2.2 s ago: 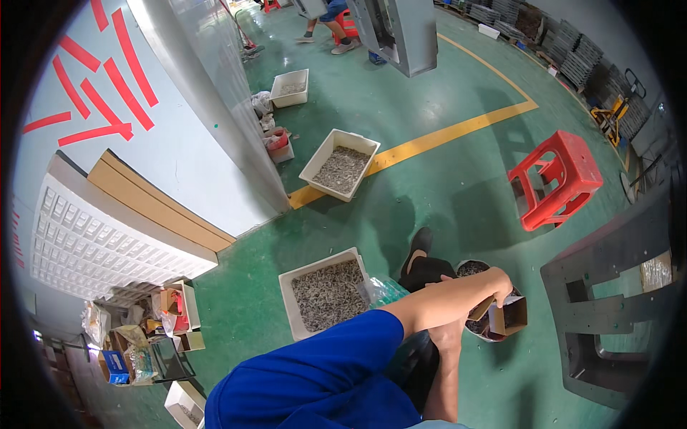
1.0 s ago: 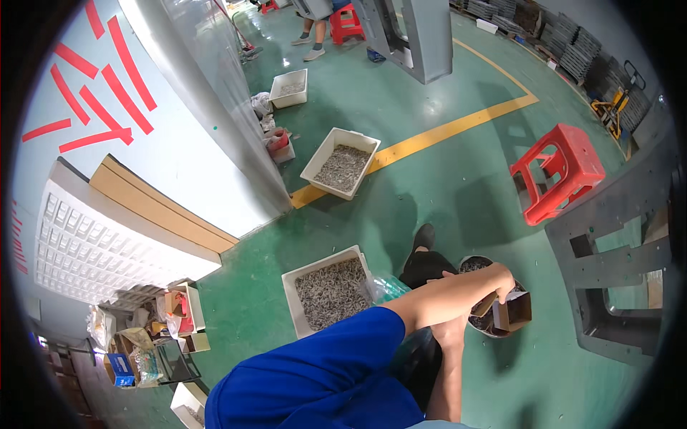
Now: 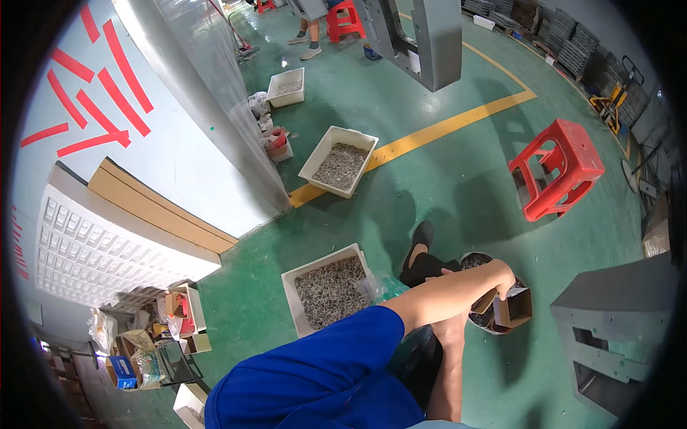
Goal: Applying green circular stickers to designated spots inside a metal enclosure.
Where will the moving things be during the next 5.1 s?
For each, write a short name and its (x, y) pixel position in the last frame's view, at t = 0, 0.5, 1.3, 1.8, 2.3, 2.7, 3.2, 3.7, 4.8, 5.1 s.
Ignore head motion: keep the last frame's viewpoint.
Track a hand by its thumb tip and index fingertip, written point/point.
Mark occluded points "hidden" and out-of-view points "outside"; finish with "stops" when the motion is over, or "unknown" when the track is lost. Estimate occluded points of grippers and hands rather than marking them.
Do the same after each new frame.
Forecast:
gray metal enclosure: (413, 40) (413, 40) (413, 40) (413, 40) (413, 40) (482, 75) (490, 87) (443, 69) (492, 66) (496, 87)
clear sheets of green dot stickers: (384, 287) (385, 287) (388, 291) (400, 334) (403, 310) (399, 315) (395, 317) stops
left hand: (500, 303)/(497, 290) (499, 303)/(497, 290) (500, 306)/(498, 294) (502, 291)/(504, 281) (539, 104)/(537, 94) (480, 69)/(484, 85) (471, 73)/(482, 100) (393, 72)/(400, 75) (429, 74)/(407, 26) (421, 79)/(412, 32)
right hand: (426, 296)/(434, 281) (427, 295)/(435, 280) (430, 297)/(441, 280) (433, 298)/(440, 284) (434, 303)/(434, 293) (432, 305)/(432, 293) stops

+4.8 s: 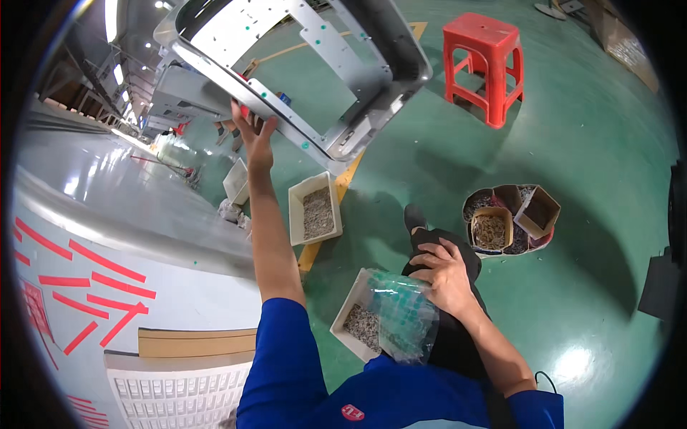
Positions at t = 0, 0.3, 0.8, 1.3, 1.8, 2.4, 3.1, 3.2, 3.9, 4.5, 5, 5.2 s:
gray metal enclosure: (301, 70) (318, 81) (332, 82) (329, 63) (302, 77) (301, 86) stops
clear sheets of green dot stickers: (401, 314) (402, 316) (402, 316) (400, 316) (403, 316) (408, 319) (405, 313) (404, 313) (405, 320) (410, 327) stops
left hand: (276, 118)/(236, 99) (274, 128)/(243, 99) (277, 122)/(250, 96) (307, 106)/(255, 84) (377, 99)/(286, 82) (482, 127)/(385, 87) (483, 180)/(442, 143) (482, 179)/(441, 143) (499, 210)/(492, 199) (500, 217)/(495, 208) stops
right hand: (423, 286)/(417, 279) (425, 285)/(419, 278) (427, 285)/(418, 278) (424, 285)/(419, 278) (427, 280)/(418, 275) (425, 277)/(416, 266) (417, 282)/(416, 268) (416, 281)/(416, 268) (412, 281)/(410, 267) stops

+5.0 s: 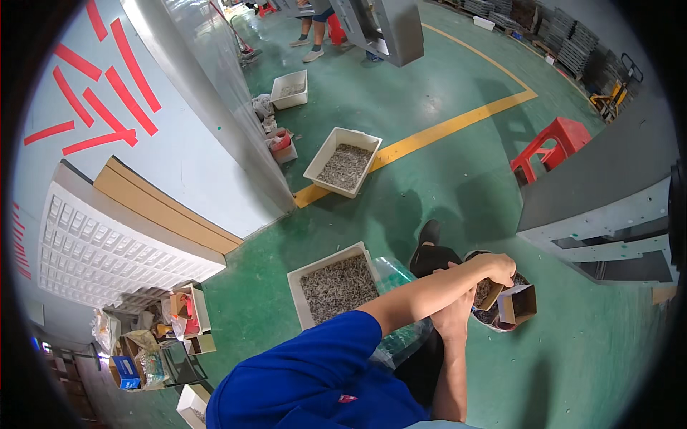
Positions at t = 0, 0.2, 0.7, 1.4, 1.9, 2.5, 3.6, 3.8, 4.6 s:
left hand: (509, 287)/(507, 279) (509, 287)/(507, 277) (505, 292)/(501, 288) (503, 295)/(499, 289) stops

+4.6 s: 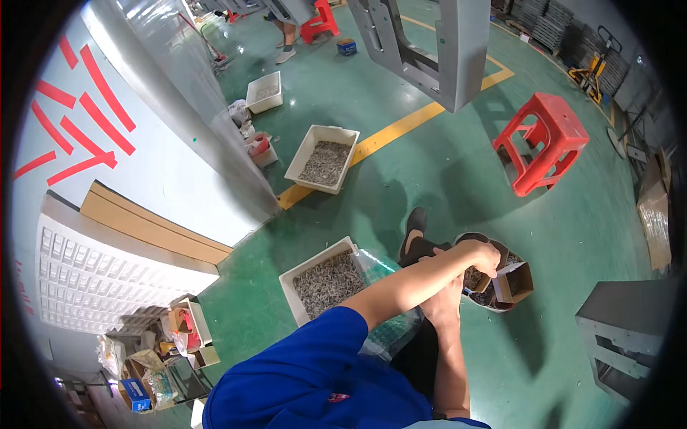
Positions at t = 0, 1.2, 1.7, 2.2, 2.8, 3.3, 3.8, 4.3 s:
gray metal enclosure: (424, 48) (481, 49) (488, 64) (487, 65) (472, 62) (495, 68) (492, 99) (497, 94)
clear sheets of green dot stickers: (386, 316) (386, 304) stops
left hand: (492, 277)/(487, 272) (465, 70)/(456, 67) (475, 69)/(470, 82) (425, 83)/(434, 89) (429, 79)/(347, 32) (424, 67)/(394, 23) (415, 74)/(400, 32) (422, 85)/(392, 32)
right hand: (415, 279)/(420, 263) (423, 286)/(421, 279) stops

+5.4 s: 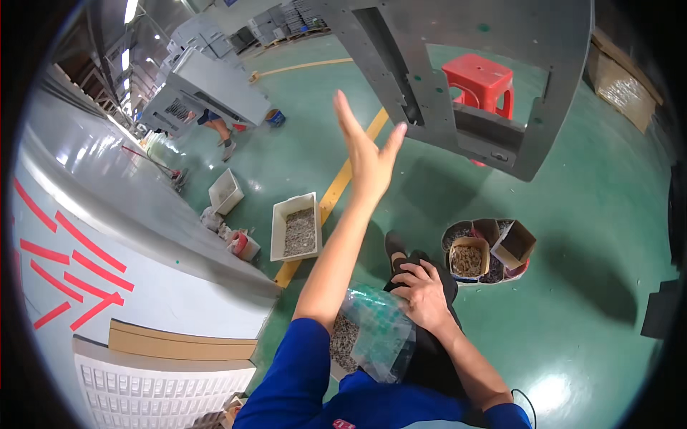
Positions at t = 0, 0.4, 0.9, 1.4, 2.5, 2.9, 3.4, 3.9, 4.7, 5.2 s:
gray metal enclosure: (467, 75) (461, 98) (630, 239) stops
clear sheets of green dot stickers: (378, 330) (378, 330) (383, 330) (377, 330) (382, 272) (395, 277) (444, 263) (458, 280) (457, 301) (473, 300)
black shoulder bag: hidden hidden hidden hidden (502, 400) (520, 419) outside outside outside outside
left hand: (409, 134)/(345, 99) (451, 123)/(375, 65) (435, 174)/(389, 123) (368, 237)/(361, 212) (369, 269)/(368, 261) (386, 264)/(384, 252) (432, 250)/(432, 238) (478, 249)/(475, 240) (489, 263)/(488, 250) (486, 274)/(483, 264)

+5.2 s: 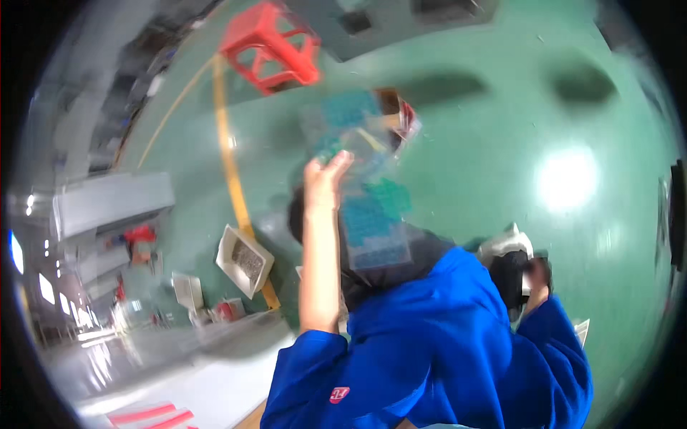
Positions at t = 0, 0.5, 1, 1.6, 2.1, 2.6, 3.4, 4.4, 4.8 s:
clear sheets of green dot stickers: (360, 177) (350, 186) (349, 185) (353, 186) (348, 195) (371, 172) (376, 169) (354, 159) (352, 159)
black shoulder bag: (509, 277) (507, 263) (496, 250) (507, 233) (505, 256) (499, 254) stops
left hand: (344, 149)/(339, 145) (322, 167)/(322, 158) (325, 155)/(319, 149) (328, 151)/(323, 146) (331, 153)/(326, 150) (357, 147)/(355, 140) (356, 143)/(350, 138) (318, 152)/(314, 154) (215, 147)/(215, 138)
right hand: (532, 255)/(527, 252) (542, 245)/(540, 254) (531, 296)/(538, 306) (541, 346)/(550, 346) (521, 334)/(522, 326) (513, 297)/(515, 290) (481, 249)/(484, 247) (392, 138)/(367, 117) (349, 129)/(345, 124)

